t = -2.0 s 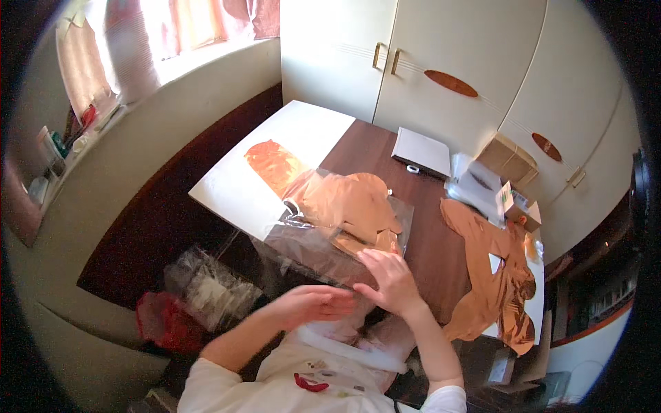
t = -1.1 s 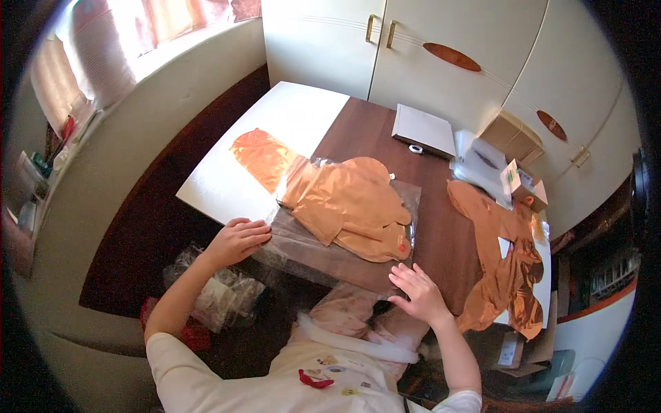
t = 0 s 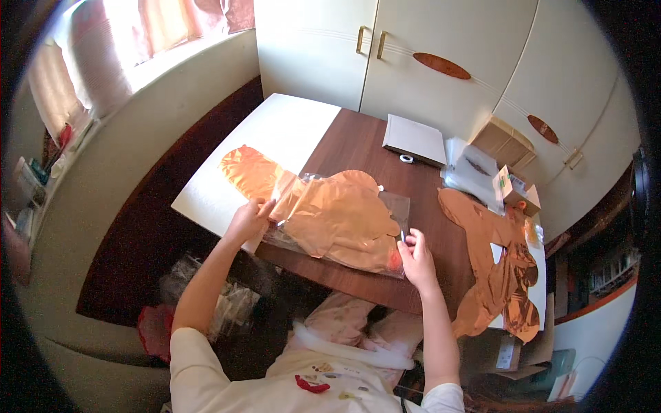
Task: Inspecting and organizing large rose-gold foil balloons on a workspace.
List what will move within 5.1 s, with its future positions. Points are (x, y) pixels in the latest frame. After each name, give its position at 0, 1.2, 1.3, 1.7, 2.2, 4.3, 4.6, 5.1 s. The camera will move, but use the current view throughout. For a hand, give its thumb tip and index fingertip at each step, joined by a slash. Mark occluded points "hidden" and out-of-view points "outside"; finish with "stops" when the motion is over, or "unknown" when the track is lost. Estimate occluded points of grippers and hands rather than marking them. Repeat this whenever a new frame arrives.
clear bag of folded foil balloons: (336, 222) (535, 363) (545, 402) outside outside hidden hidden outside
rose-gold letter A balloon: (483, 256) (483, 256) (483, 256) (483, 256) (483, 256) (417, 255) (415, 247) (417, 245)
rose-gold letter L balloon: (250, 171) (250, 171) (250, 171) (250, 171) (250, 171) (313, 181) (294, 199) (298, 187)
left hand: (272, 204)/(263, 203) (416, 287)/(422, 276) (439, 310)/(449, 306) (437, 301)/(439, 300) (405, 272)/(409, 269) (301, 212)/(318, 190) (262, 224)/(288, 207) (300, 247)/(319, 220)
right hand: (399, 246)/(413, 230) (525, 385)/(529, 374) outside unknown

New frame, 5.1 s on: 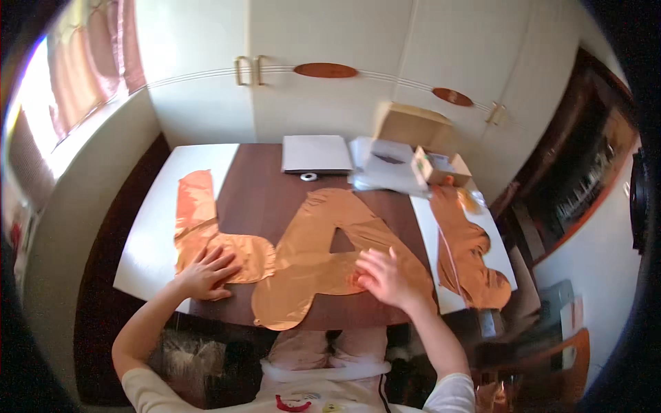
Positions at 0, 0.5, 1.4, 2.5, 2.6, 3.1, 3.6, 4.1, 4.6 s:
rose-gold letter A balloon: (330, 263) (269, 299) stops
rose-gold letter B balloon: (465, 253) (466, 246) (469, 248) (544, 229) (535, 223) (376, 263) (356, 267) (347, 268) (339, 261)
left hand: (230, 294)/(238, 264) (251, 272)/(260, 247) (461, 252)/(451, 251) (451, 225)/(441, 228) (460, 207)/(458, 225) (351, 200)/(351, 194) (329, 226)/(317, 197) (328, 269)/(328, 235) (328, 268)/(328, 232)
right hand: (362, 280)/(361, 262) (458, 252)/(459, 244) (465, 248)/(464, 248) (559, 203)/(557, 198) (540, 209)/(539, 206) (365, 267)/(369, 251) (375, 275)/(377, 253) (383, 284)/(389, 262) (382, 283)/(388, 262)

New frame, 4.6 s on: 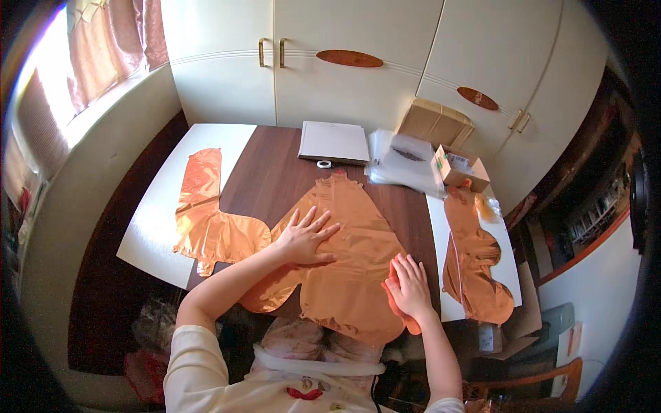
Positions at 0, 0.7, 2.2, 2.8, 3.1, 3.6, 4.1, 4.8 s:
right hand: (387, 281)/(395, 260) (389, 281)/(397, 260) (242, 262)/(234, 244) (241, 225)/(241, 220) (252, 223)/(252, 218) (261, 233)/(246, 221) (261, 247)/(259, 242) (252, 252)/(262, 243)

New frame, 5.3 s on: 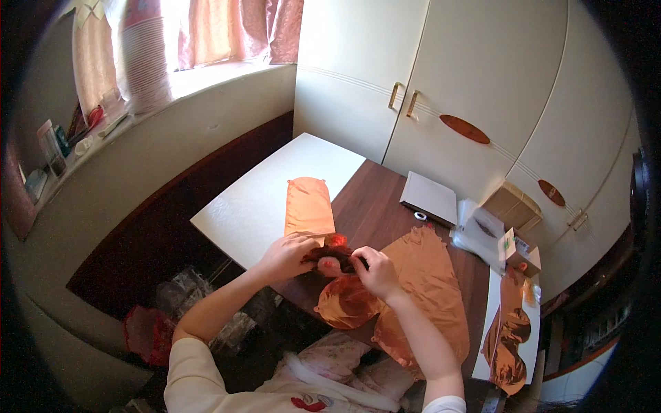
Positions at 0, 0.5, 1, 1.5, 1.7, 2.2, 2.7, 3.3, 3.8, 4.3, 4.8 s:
rose-gold letter L balloon: (313, 227) (311, 230) (349, 212) (437, 184) (476, 190) (519, 181) (526, 210) (440, 311) (425, 315) (422, 313) (419, 309)
rose-gold letter L balloon: (328, 265) (316, 270) (301, 250) (291, 239) (292, 234) (296, 233) (301, 219) (305, 213) stops
left hand: (314, 263)/(315, 249) (306, 291)/(314, 281) (279, 267)/(280, 264) (251, 244)/(252, 243) (248, 235)/(250, 233) (252, 228)/(252, 229) (319, 250)/(325, 224) (406, 226)/(417, 261) (402, 271)/(402, 259) (396, 273)/(399, 251) (392, 280)/(397, 261)
right hand: (350, 259)/(355, 257) (355, 252)/(358, 248) (396, 216)/(396, 216) (492, 175)/(494, 173) (523, 163)/(524, 158) (564, 149)/(563, 144) (554, 171)/(553, 166) (467, 333)/(466, 332) (421, 370)/(419, 366) (417, 371)/(419, 366) (448, 316)/(451, 307)

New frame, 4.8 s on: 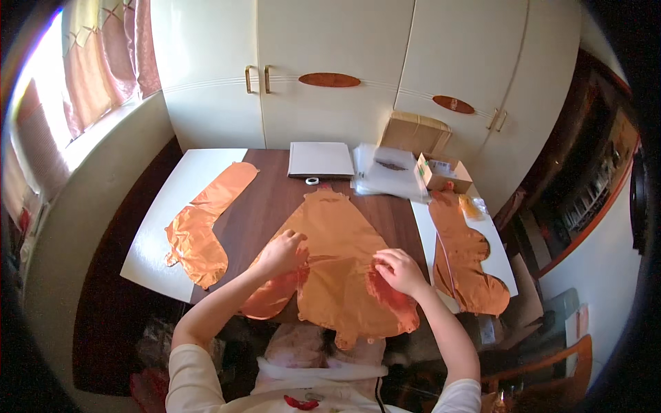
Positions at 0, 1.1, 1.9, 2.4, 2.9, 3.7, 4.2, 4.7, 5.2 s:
rose-gold letter B balloon: (359, 253) (359, 253) (355, 258) (355, 257) (344, 258) (341, 257) (341, 258) (341, 256) (345, 252)
left hand: (305, 255)/(303, 235) (326, 287)/(324, 252) (333, 278)/(344, 255) unknown
right hand: (378, 267)/(378, 258) (370, 256)/(367, 247) (372, 251)/(372, 242) (373, 245)/(380, 238) (368, 268)/(361, 252) (355, 263)/(354, 243) (355, 266)/(352, 238) (356, 267)/(356, 230) (357, 275)/(355, 229)

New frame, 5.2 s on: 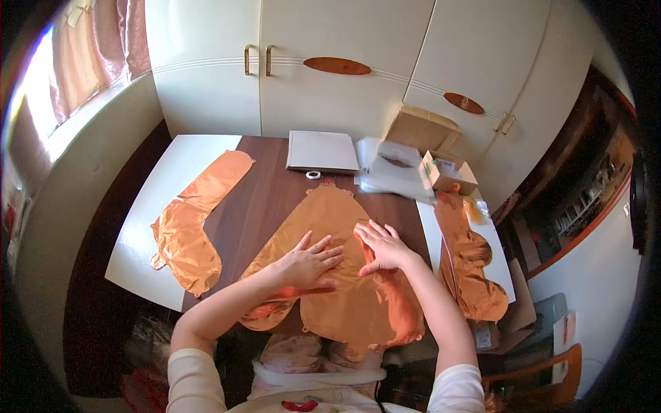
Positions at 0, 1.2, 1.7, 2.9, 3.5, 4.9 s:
rose-gold letter B balloon: (351, 260) (351, 260) (351, 260) (361, 279) (345, 284) (343, 285)
left hand: (336, 286)/(340, 255) (337, 287)/(348, 261) (334, 294)/(346, 262) (332, 297)/(348, 261) (319, 288)/(348, 261) (332, 307)/(349, 260)
right hand: (360, 277)/(358, 227) (358, 276)/(357, 225) (350, 272)/(351, 242) (376, 341)/(390, 324) (345, 335)/(345, 316) (332, 347)/(334, 323)

